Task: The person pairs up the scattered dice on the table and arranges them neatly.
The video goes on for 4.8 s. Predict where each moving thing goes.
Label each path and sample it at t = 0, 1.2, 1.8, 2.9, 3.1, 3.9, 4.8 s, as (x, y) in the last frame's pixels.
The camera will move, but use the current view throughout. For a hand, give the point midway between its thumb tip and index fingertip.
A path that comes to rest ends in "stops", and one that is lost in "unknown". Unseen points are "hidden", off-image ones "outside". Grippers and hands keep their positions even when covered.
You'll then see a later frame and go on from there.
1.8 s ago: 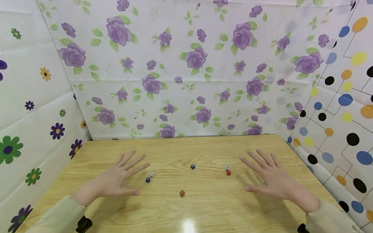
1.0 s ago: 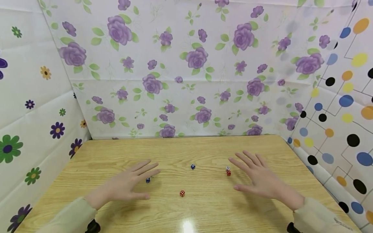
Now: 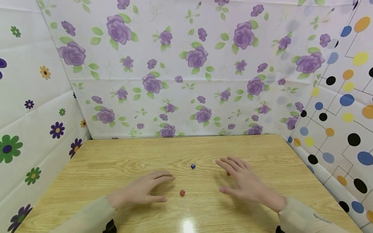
left hand: (170, 185) (180, 189) (180, 191) (183, 196) stops
right hand: (216, 173) (197, 186) (196, 190) (192, 197) (191, 196) (187, 196) (187, 197)

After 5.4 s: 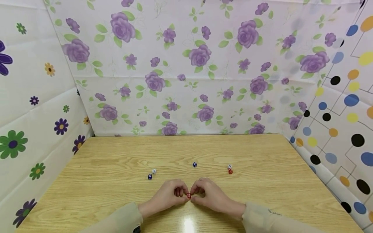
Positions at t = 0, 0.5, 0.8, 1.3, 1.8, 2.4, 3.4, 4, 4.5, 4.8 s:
red die: (230, 172) (230, 172) (230, 172) (230, 172) (230, 172) (230, 171) (229, 172) (223, 176) (216, 181) (211, 184)
right hand: (189, 194) (199, 183) (213, 168) (227, 166) (228, 169) (227, 170) (226, 171) (220, 176) (213, 181) (209, 183)

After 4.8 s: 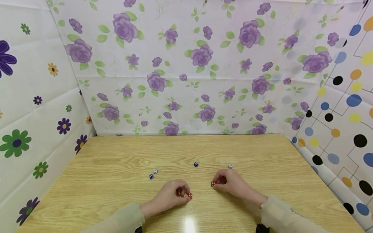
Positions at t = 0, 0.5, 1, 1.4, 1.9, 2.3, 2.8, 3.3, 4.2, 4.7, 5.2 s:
red die: (213, 184) (207, 188) (200, 192) (197, 194) stops
right hand: (210, 183) (205, 188) (198, 192) (195, 194) stops

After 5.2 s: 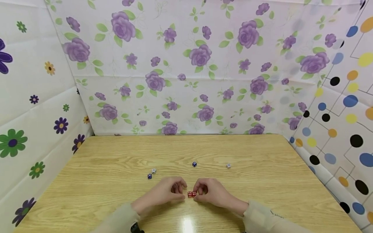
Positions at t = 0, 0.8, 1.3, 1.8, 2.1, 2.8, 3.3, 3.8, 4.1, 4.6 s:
blue die: (150, 176) (150, 176) (149, 176) (151, 176) (154, 177) (171, 180) (179, 180) (184, 181) (187, 181) (188, 182)
left hand: (184, 190) (149, 173) (148, 174) (149, 175) (153, 176) (170, 179) (177, 180) (181, 180) (184, 180) (185, 181)

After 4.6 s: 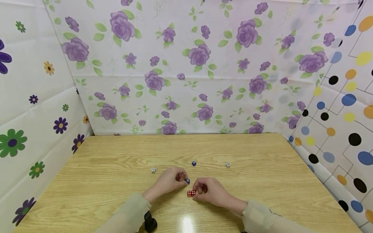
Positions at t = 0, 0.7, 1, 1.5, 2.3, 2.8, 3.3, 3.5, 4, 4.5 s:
blue die: (194, 164) (194, 164) (194, 164) (194, 164) (194, 164) (194, 164) (194, 164) (194, 164) (196, 166) (198, 171)

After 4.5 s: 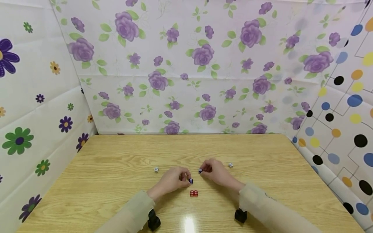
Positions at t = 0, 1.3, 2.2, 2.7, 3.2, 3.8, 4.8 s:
blue die: (200, 171) (197, 180) stops
left hand: (188, 180) (189, 180) (188, 180) (188, 179) (188, 180) (184, 180) (162, 170)
right hand: (198, 171) (195, 179) stops

